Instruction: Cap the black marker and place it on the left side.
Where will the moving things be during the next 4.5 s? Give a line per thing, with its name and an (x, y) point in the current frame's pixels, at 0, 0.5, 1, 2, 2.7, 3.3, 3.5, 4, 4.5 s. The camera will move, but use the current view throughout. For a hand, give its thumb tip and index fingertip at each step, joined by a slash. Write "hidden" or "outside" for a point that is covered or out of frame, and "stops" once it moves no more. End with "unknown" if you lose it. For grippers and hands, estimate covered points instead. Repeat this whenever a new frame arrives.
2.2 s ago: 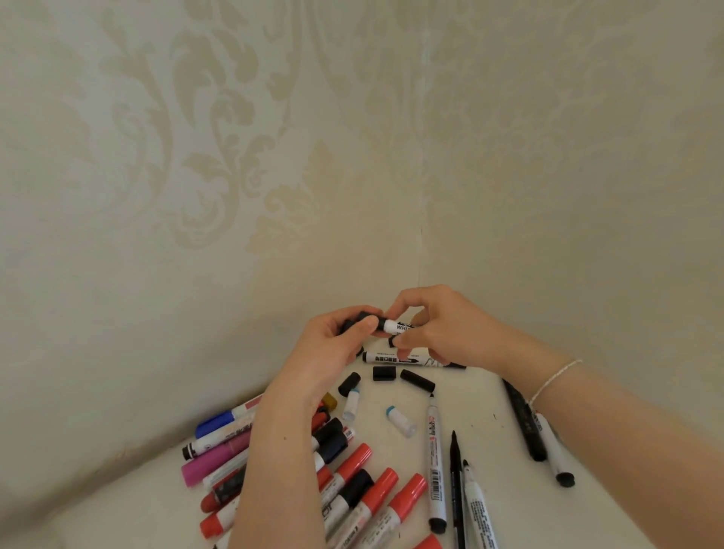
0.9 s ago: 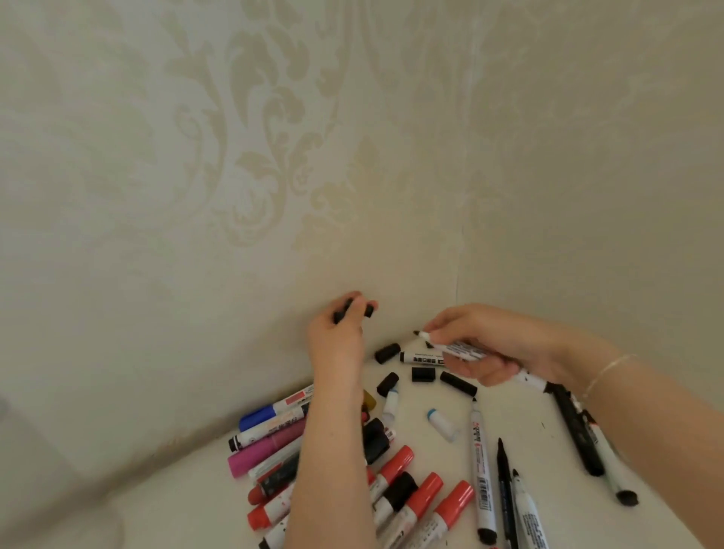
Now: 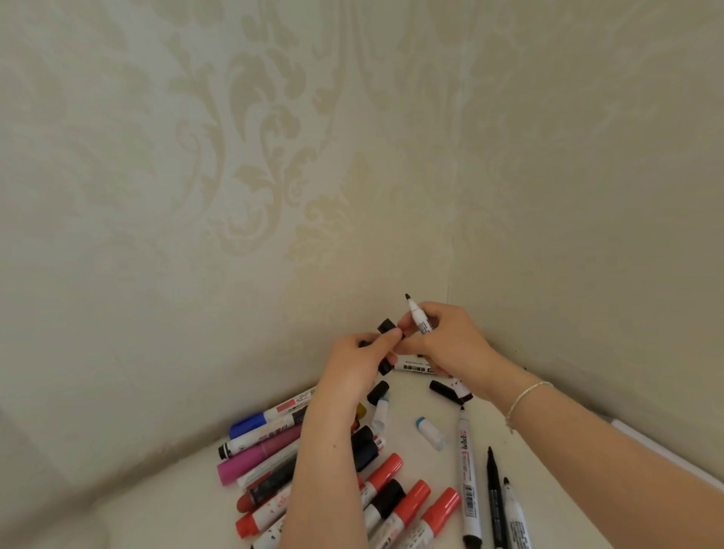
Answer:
slim white marker with black tip: (438, 346) (425, 347) (443, 369) (442, 355) (452, 363) stops
thin black marker pen: (496, 500) (496, 500) (496, 500) (496, 500) (496, 500) (527, 471) (520, 456) (500, 412) (492, 336)
slim white marker with black print: (516, 520) (516, 520) (516, 520) (516, 520) (516, 520) (559, 500) (550, 475) (551, 467) (551, 467)
short black cap: (388, 328) (373, 320) (396, 333) (410, 351) stops
long thin black cap: (446, 392) (446, 392) (446, 392) (446, 392) (446, 392) (446, 392) (446, 392) (449, 396) (434, 353)
black marker cap: (378, 359) (365, 344) (378, 352) (371, 346) (397, 351) (411, 392) (414, 413) hidden hidden
left hand: (397, 329)/(399, 356) (366, 314)/(376, 326) (397, 323)/(398, 350) (379, 335)/(386, 337) (405, 332)/(404, 359) (419, 382)/(423, 387) (419, 393)/(417, 393) (453, 392)/(457, 384) (441, 351)/(448, 343)
right hand: (393, 346)/(401, 329) (402, 338)/(401, 359) (406, 357)/(369, 316) (443, 352)/(422, 342) (509, 493)/(505, 446) (502, 419)/(497, 407) (500, 415)/(503, 406) (470, 384)/(487, 378) (471, 314)/(459, 312)

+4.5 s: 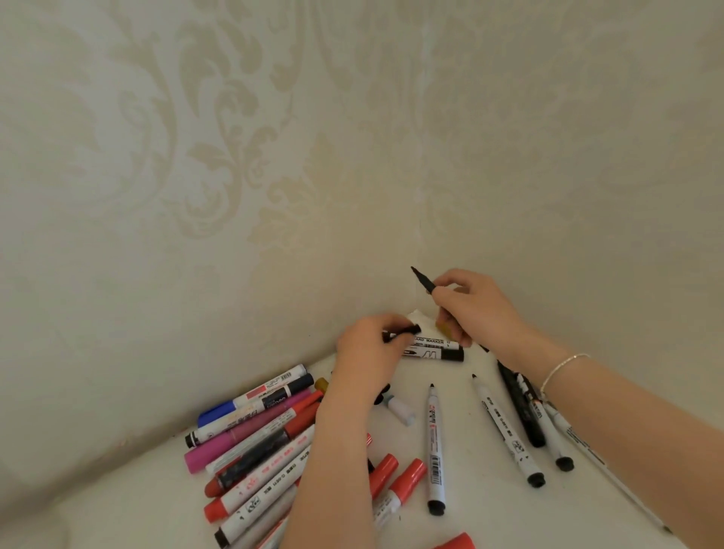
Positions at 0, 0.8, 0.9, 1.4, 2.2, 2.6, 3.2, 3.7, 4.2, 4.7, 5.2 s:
thin black marker pen: (452, 311) (433, 318) (422, 316) (409, 315) (415, 333) (411, 344) stops
slim white marker with black print: (507, 431) (507, 431) (507, 431) (507, 431) (507, 431) (507, 431) (430, 330) (429, 323) (416, 330) (416, 314) (416, 332)
long thin black cap: (402, 333) (371, 303) (384, 312) (371, 320) (386, 333) (390, 344) stops
black marker cap: hidden (379, 380) (379, 380) (379, 380) (379, 380) (379, 380) (379, 380) (373, 335) (357, 308) (365, 295) (357, 305)
left hand: (409, 331)/(416, 324) (377, 306)/(385, 292) (388, 315)/(399, 301) (397, 314)/(398, 319) (377, 356)/(386, 353) (364, 357)/(384, 353) (393, 377)/(389, 353) (385, 335)/(384, 331) (349, 304)/(360, 303) (372, 295)/(373, 283) (369, 307)/(367, 296)
right hand: (436, 294)/(425, 293) (411, 315)/(389, 305) (414, 320)/(392, 309) (390, 323)/(400, 322) (417, 320)/(418, 307) (481, 405)/(483, 386) (416, 322)/(423, 312) (407, 315)/(408, 307) (396, 322)/(384, 315) (387, 304)/(375, 296) (387, 320)/(380, 310)

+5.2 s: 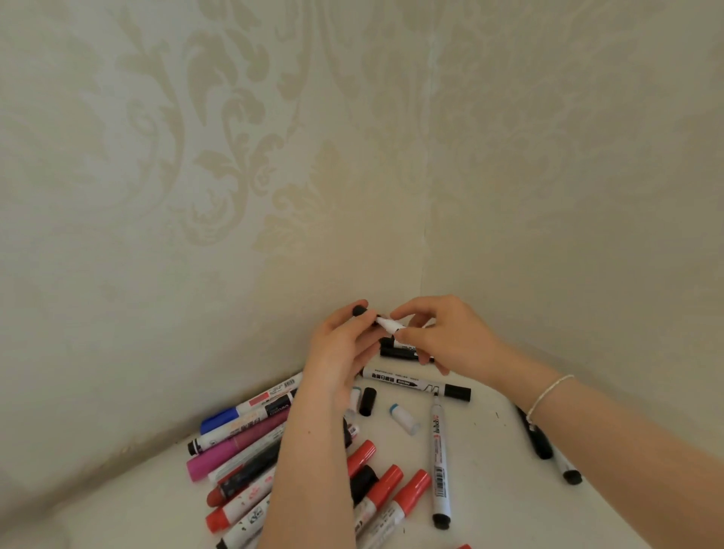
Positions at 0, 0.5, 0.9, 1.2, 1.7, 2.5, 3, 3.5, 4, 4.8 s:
slim white marker with black print: (421, 341) (425, 346) (422, 331) (415, 337) (420, 339) (424, 333) (395, 348) (425, 341) stops
black marker cap: (362, 312) (356, 349) (356, 349) (356, 349) (356, 349) (356, 349) (356, 349) (356, 349) (356, 349) (364, 358)
black marker cap: (366, 401) (364, 409) (365, 326) (353, 314) (365, 319) (370, 313) (342, 330) hidden hidden hidden
left hand: (373, 314)/(371, 302) (372, 408)/(360, 394) (364, 315)/(364, 312) (352, 309)/(358, 312) (373, 306)/(372, 307) (382, 308)/(373, 309) (348, 315)/(344, 322) (333, 356)/(342, 355) (346, 356)/(352, 340) (358, 355)/(362, 353)
right hand: (391, 328)/(384, 318) (407, 346)/(400, 336) (410, 332)/(397, 317) (399, 337)/(388, 323) (395, 336)/(386, 316) (391, 327)/(385, 321) (397, 341)/(365, 320) (414, 331)/(403, 325) stops

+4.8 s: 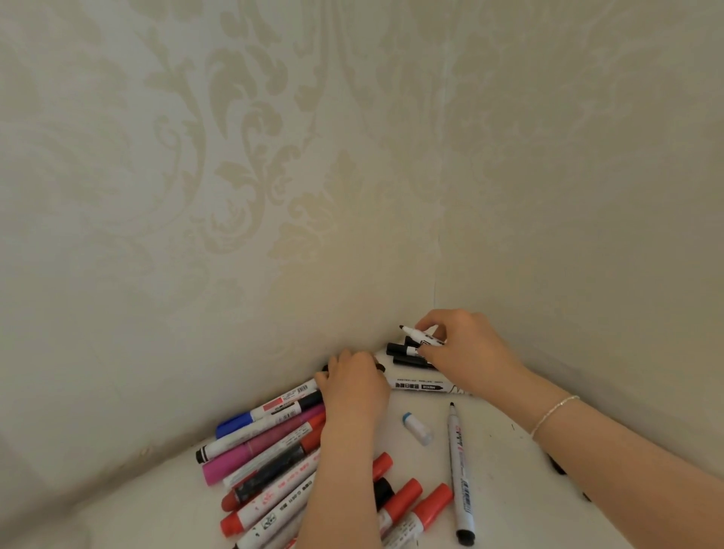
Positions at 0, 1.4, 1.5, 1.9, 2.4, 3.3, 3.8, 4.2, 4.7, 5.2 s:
black marker cap: (377, 366) (371, 327) (376, 328) (388, 322) (355, 331) (356, 356) (356, 369) (375, 384) (381, 358) (399, 355)
black marker cap: hidden (375, 381) (375, 381) (375, 381) (375, 381) (385, 383) (395, 404) stops
left hand: (370, 362)/(374, 360) (385, 333)/(385, 312) (388, 337)/(394, 322) (388, 326)/(389, 304) (355, 331)/(360, 313) (392, 381)/(390, 354) (349, 370)/(352, 366) (360, 369)/(376, 360) (377, 361)/(389, 349) (396, 366)/(396, 360)
right hand: (425, 342)/(411, 332) (410, 344)/(394, 326) (410, 347)/(393, 331) (410, 340)/(388, 306) (412, 351)/(409, 340) (427, 341)/(425, 330) (421, 346)/(421, 334) (420, 346)/(420, 335) (423, 343)/(421, 332) (402, 350)/(402, 347)

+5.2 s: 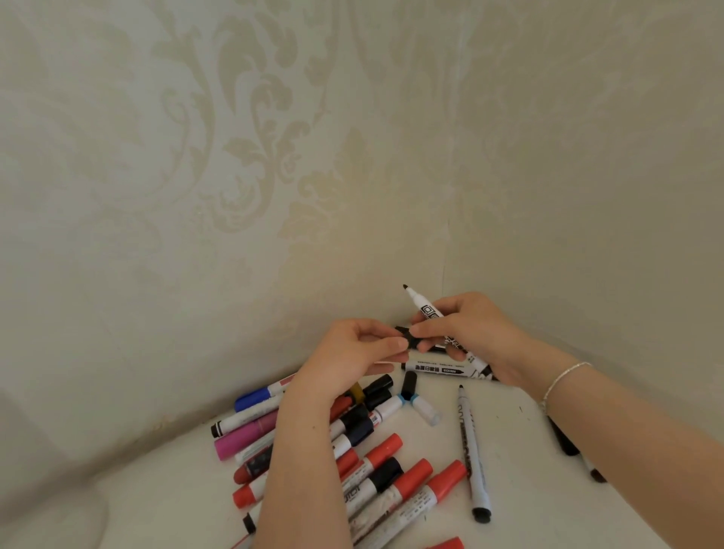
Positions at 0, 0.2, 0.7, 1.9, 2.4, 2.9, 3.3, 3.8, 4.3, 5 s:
slim white marker with black print: (449, 333) (458, 330) (467, 322) (482, 321) (491, 322) (461, 315) (443, 305) (446, 298) (438, 324) (423, 322)
black marker cap: (408, 337) (423, 332) hidden (451, 328) (463, 331) (448, 353) stops
short black cap: (422, 325) (422, 325) (422, 325) (422, 325) (422, 325) (422, 325) (421, 325) (401, 313) (382, 297) (376, 295)
left hand: (405, 348)/(405, 342) (375, 383)/(381, 373) (425, 330)/(425, 322) (340, 406)/(355, 386) (353, 391)/(352, 381) (370, 355)/(383, 355) (380, 348)/(392, 349) (395, 302)/(397, 300) (373, 284)/(376, 292) (387, 292)/(384, 281)
right hand: (412, 332)/(411, 329) (426, 331)/(421, 324) (425, 324)/(426, 320) (458, 326)/(452, 318) (469, 329)/(461, 322) (448, 319)/(441, 318) (435, 323)/(434, 318) (405, 315)/(402, 306) (416, 332)/(419, 342) (390, 299)/(401, 304)

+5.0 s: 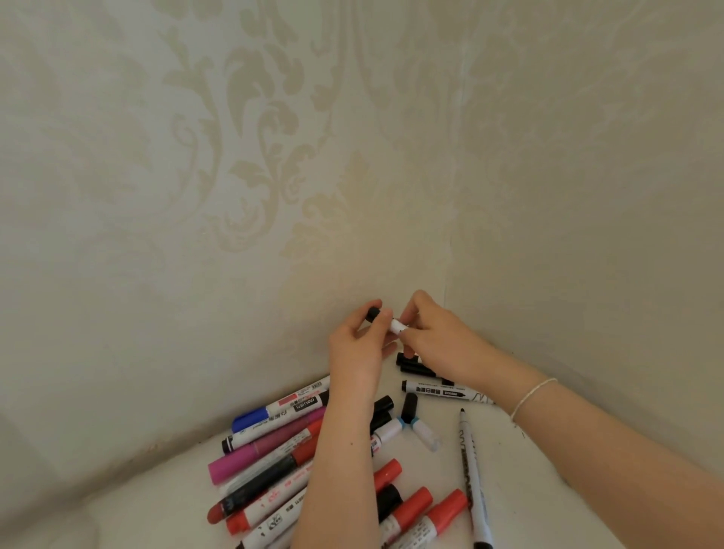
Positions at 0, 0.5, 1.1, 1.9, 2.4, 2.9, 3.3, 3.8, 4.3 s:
slim white marker with black print: (424, 344) (458, 351) (465, 359) stops
thick white marker with barcode: (473, 482) (473, 482) (473, 482) (502, 367) (499, 369) (488, 363) (480, 361) (475, 368) (480, 414)
black marker cap: (408, 408) (408, 408) (408, 408) (421, 334) (411, 342) (408, 326) (416, 336) (410, 344) (427, 400)
short black cap: (377, 316) (425, 348) stops
left hand: (388, 312)/(386, 301) (386, 357)/(390, 343) (404, 389)/(400, 389) (428, 344)/(424, 326) (422, 350)/(425, 332) (402, 321)/(412, 322) (415, 332)/(412, 328) (412, 348)/(414, 338) (377, 405)/(377, 394)
right hand: (392, 320)/(402, 324) (454, 355)/(442, 344) (463, 444)/(475, 431) (475, 363)/(459, 352) (472, 363)/(449, 355) (458, 360)/(436, 348) (445, 355)/(426, 334) (440, 363)/(420, 346) (466, 413)/(432, 394)

